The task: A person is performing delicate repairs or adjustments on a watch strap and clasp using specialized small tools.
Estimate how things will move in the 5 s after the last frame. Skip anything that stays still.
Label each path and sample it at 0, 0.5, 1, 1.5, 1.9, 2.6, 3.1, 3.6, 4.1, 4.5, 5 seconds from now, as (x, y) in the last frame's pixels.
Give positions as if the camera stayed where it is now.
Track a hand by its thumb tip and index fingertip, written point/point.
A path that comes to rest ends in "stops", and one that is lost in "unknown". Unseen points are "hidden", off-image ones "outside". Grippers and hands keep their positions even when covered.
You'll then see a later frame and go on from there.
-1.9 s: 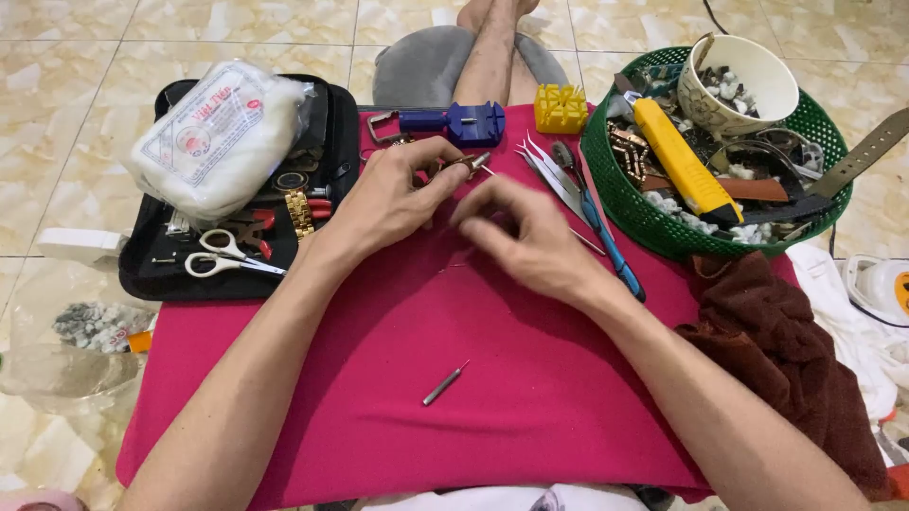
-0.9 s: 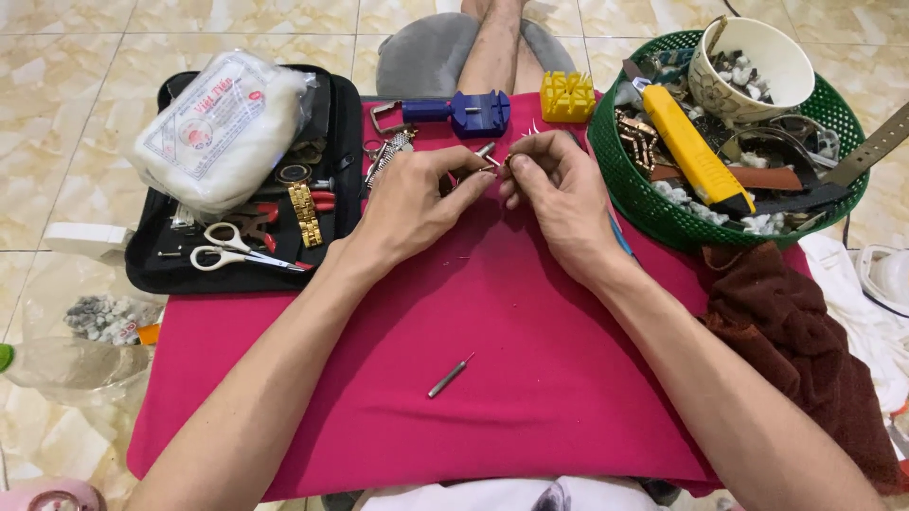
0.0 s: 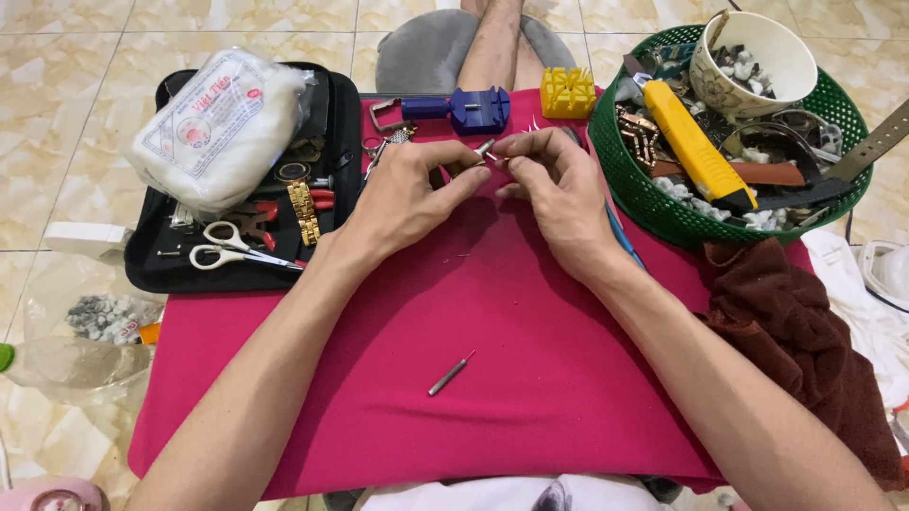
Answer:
gold wristwatch: (463, 168) (469, 169) (481, 171) (481, 171) (464, 177) (456, 174) (460, 179) stops
left hand: (480, 171)/(489, 168) (477, 177)/(488, 166) (481, 180)/(491, 165) (486, 177)/(481, 173) (480, 180)/(473, 179) (476, 181)/(473, 177) (484, 189)/(473, 183) (495, 192)/(483, 186) stops
right hand: (510, 159)/(505, 151) (503, 173)/(505, 143) (500, 178)/(510, 149) (493, 179)/(505, 152) (481, 223)/(473, 213) (466, 238)/(465, 235) (512, 171)/(498, 154) (516, 163)/(503, 144) (511, 178)/(491, 169) (507, 178)/(489, 164) (501, 179)/(500, 160)

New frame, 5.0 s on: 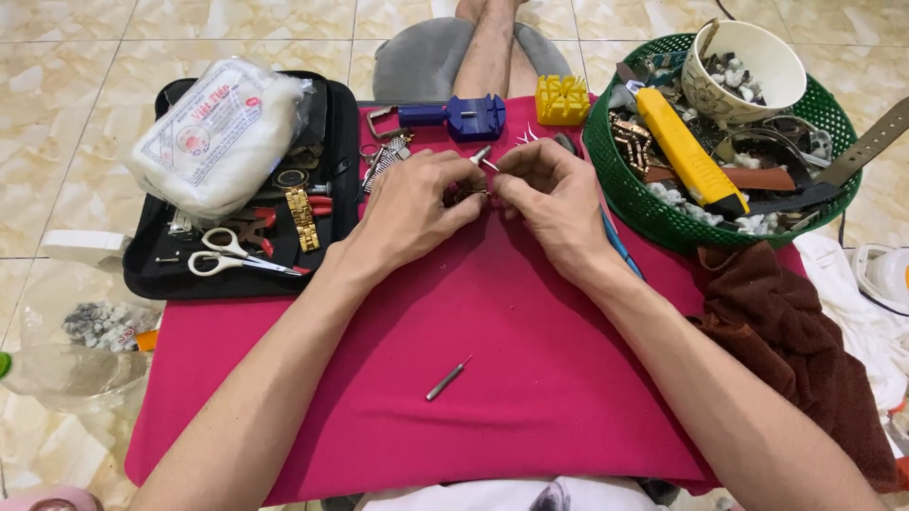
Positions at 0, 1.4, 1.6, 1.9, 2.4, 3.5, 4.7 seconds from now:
right hand: (496, 185)/(495, 166) (499, 182)/(515, 167) (502, 184)/(513, 171) (501, 190)/(498, 185) (498, 195)/(498, 187) (497, 196)/(495, 185) (498, 196)/(482, 188)

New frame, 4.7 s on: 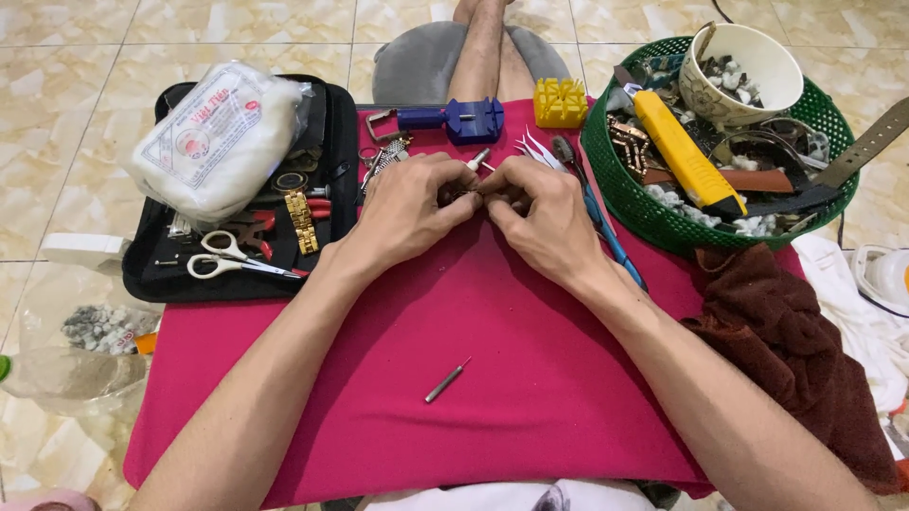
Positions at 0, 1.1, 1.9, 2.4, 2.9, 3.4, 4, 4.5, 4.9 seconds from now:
gold wristwatch: (454, 192) (444, 184) (439, 182) stops
left hand: (480, 197)/(472, 195) (473, 198)/(466, 188) (459, 188)/(462, 183) stops
right hand: (497, 197)/(481, 189) (519, 182)/(511, 173) (521, 178)/(519, 179) (515, 181)/(510, 181) (524, 181)/(523, 181) (519, 188)/(515, 187) (520, 186)/(515, 185) stops

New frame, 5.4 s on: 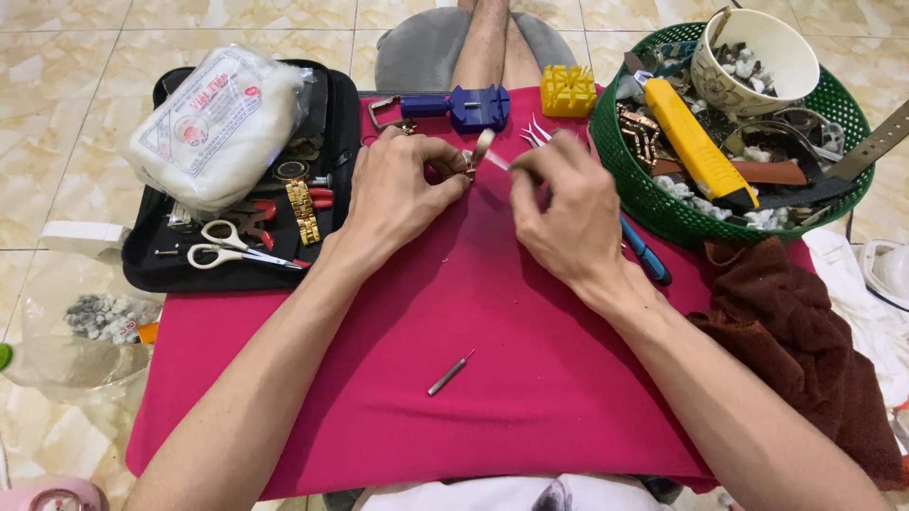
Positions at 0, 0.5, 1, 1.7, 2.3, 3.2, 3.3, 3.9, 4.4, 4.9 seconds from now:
gold wristwatch: (440, 170) (439, 171) (439, 171) (439, 171) (438, 171) (438, 170) (439, 171) (438, 171) (429, 165) (442, 204)
left hand: (464, 180)/(462, 174) (464, 183)/(463, 174) (465, 183)/(462, 175) (467, 184)/(461, 176) (467, 185)/(462, 178) (463, 185)/(461, 177) (462, 186)/(460, 178) (465, 185)/(462, 177) (464, 172)/(470, 158) (484, 175)/(490, 165)
right hand: (519, 168)/(513, 171) (521, 170)/(519, 172) (516, 175)/(514, 177) (522, 171)/(519, 171) (515, 175)/(510, 177) (522, 168)/(516, 172) (522, 173)/(515, 177) (524, 167)/(517, 171) (530, 175)/(528, 167) (504, 188)/(485, 155)

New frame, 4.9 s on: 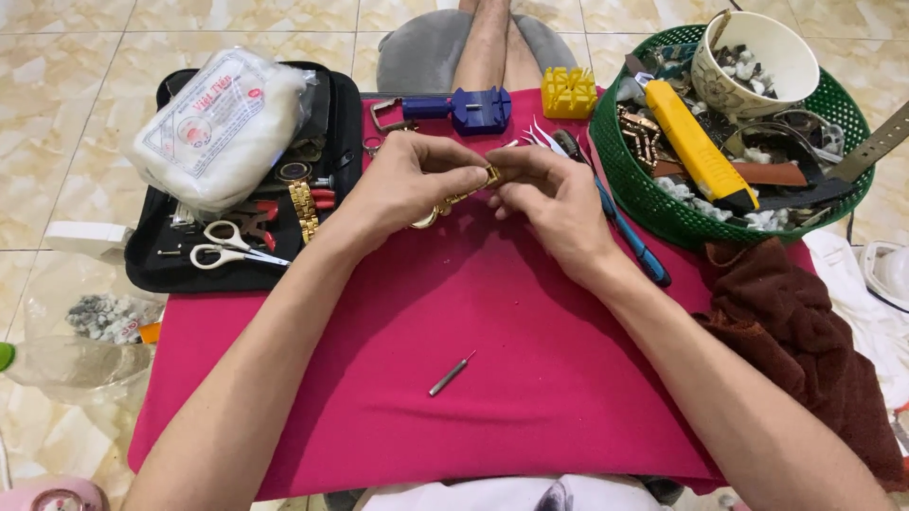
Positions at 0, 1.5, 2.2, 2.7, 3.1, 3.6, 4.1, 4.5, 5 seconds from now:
gold wristwatch: (443, 207) (459, 171) (477, 166) (474, 169) (475, 172) (484, 164) (482, 177) stops
left hand: (485, 179)/(491, 168) (465, 135)/(476, 107) (459, 153)/(467, 100) (467, 133)/(471, 104) (437, 115)/(456, 109) (423, 116)/(433, 100) (442, 124)/(449, 111) (445, 131)/(446, 109) (453, 126)/(454, 114)
right hand: (505, 192)/(486, 158) (500, 172)/(494, 142) (509, 179)/(504, 162) (487, 182)/(489, 176) (473, 196)/(485, 164) (510, 157)/(509, 152) (496, 174)/(496, 159) stops

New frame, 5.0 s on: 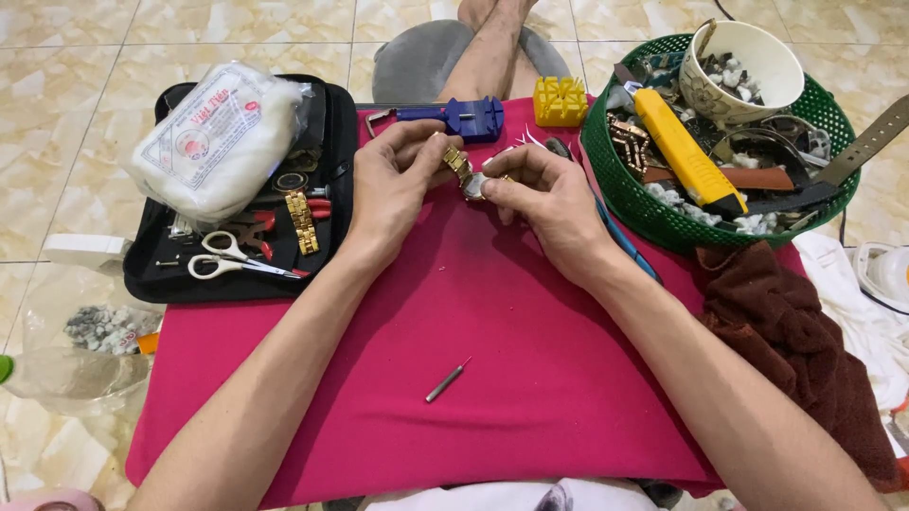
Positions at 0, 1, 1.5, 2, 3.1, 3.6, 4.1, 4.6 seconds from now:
left hand: (445, 137)/(446, 124) (407, 133)/(411, 118) (411, 126)/(421, 114) (413, 129)/(421, 114) (410, 128)/(410, 106) (426, 135)/(414, 110) (434, 141)/(440, 122) (449, 157)/(449, 153)
right hand: (484, 189)/(486, 170) (485, 189)/(490, 176) (479, 192)/(481, 179) (471, 208)/(470, 196) stops

